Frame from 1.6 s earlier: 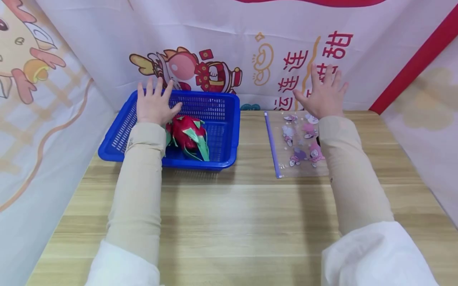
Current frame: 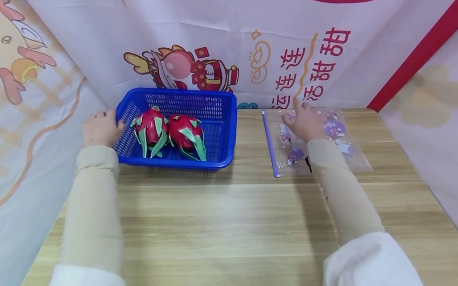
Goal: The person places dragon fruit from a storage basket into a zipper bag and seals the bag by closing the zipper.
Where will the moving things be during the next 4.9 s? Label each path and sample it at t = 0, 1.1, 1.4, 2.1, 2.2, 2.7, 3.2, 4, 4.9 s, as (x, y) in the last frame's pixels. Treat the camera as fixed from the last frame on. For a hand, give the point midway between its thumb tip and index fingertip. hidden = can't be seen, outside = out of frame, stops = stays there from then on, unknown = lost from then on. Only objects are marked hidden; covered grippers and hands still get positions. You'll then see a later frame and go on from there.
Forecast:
right hand: (285, 107) (265, 141) (265, 142) (276, 142) (279, 141) (285, 133) (285, 139) (289, 144) (292, 129)

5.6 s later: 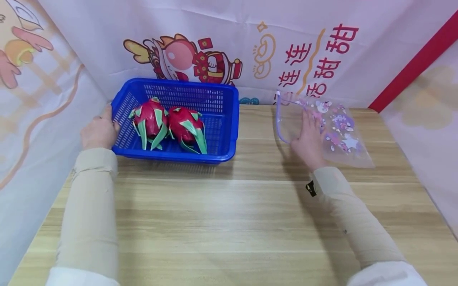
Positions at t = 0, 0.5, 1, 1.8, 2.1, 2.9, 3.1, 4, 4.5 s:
red dragon fruit with green leaves: (186, 126) (186, 126) (186, 126) (186, 126) (186, 125) (193, 122) (193, 122) (193, 118) (194, 117)
left hand: (110, 112) (110, 113) (105, 103) (179, 110) (183, 114) (199, 118) (199, 118) (188, 115) (187, 115)

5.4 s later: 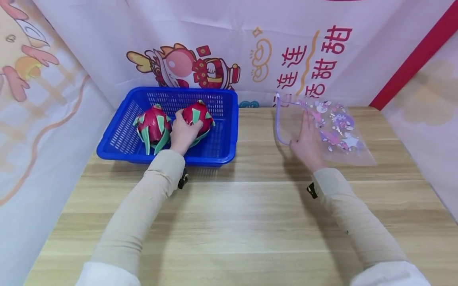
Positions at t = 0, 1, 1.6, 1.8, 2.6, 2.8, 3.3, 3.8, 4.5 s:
red dragon fruit with green leaves: (197, 120) (204, 95) (237, 94) (247, 96) (279, 109) (281, 111) (286, 113) (285, 115) (280, 112)
clear cartoon-print zipper bag: (323, 130) (323, 126) (322, 125) (321, 125) (323, 121) (324, 121) (323, 121) (320, 121) (317, 123)
left hand: (188, 115) (194, 93) (222, 92) (231, 94) (261, 103) (263, 108) (267, 115) (270, 116) (263, 119)

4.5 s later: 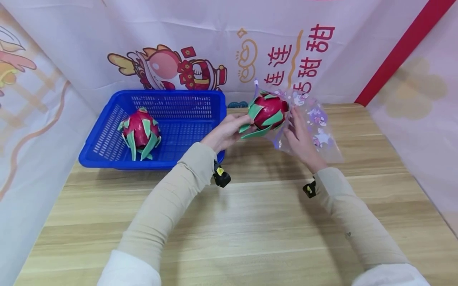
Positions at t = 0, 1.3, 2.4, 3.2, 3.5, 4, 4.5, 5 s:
red dragon fruit with green leaves: (268, 112) (270, 118) (269, 124) (273, 135) (273, 135) (272, 130) (273, 125) (275, 128)
clear cartoon-print zipper bag: (303, 122) (310, 126) (305, 132) stops
right hand: (284, 118) (276, 121) (275, 125) (271, 130) stops

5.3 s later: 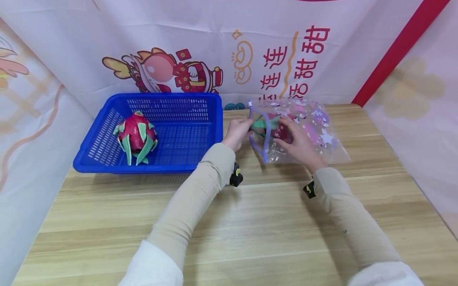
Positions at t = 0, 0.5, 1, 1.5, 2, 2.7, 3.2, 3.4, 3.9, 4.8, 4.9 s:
red dragon fruit with green leaves: (273, 130) (275, 128) (270, 127) (262, 128) stops
red dragon fruit with green leaves: (136, 134) (136, 134) (136, 134) (136, 134) (136, 134) (136, 133) (136, 133) (136, 132) (137, 131) (144, 104) (150, 101)
left hand: (250, 122) (247, 121) (240, 122) (240, 116) (179, 105) (134, 127) (136, 129) (136, 127) (134, 126) (137, 104) (142, 102)
right hand: (272, 130) (262, 134) (256, 136) (256, 135) (260, 130) stops

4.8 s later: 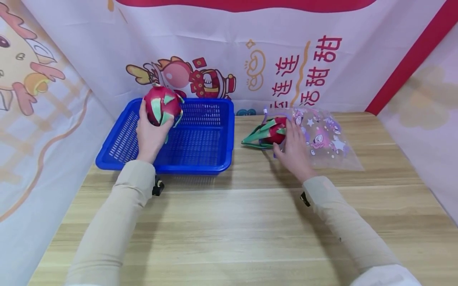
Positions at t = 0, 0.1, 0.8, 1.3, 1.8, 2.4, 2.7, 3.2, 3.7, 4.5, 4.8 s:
red dragon fruit with green leaves: (274, 131) (274, 131) (274, 131) (274, 131) (285, 128) hidden hidden hidden hidden hidden hidden
red dragon fruit with green leaves: (162, 106) (168, 104) (230, 109) (259, 124) (266, 128) (270, 128) (270, 130) (273, 138) stops
clear cartoon-print zipper bag: hidden hidden hidden (314, 137) (316, 135) (321, 139) (318, 141) (321, 139) (324, 133) stops
left hand: (156, 107) (161, 105) (222, 111) (253, 124) (257, 129) (257, 132) (257, 134) (262, 139) (263, 138) stops

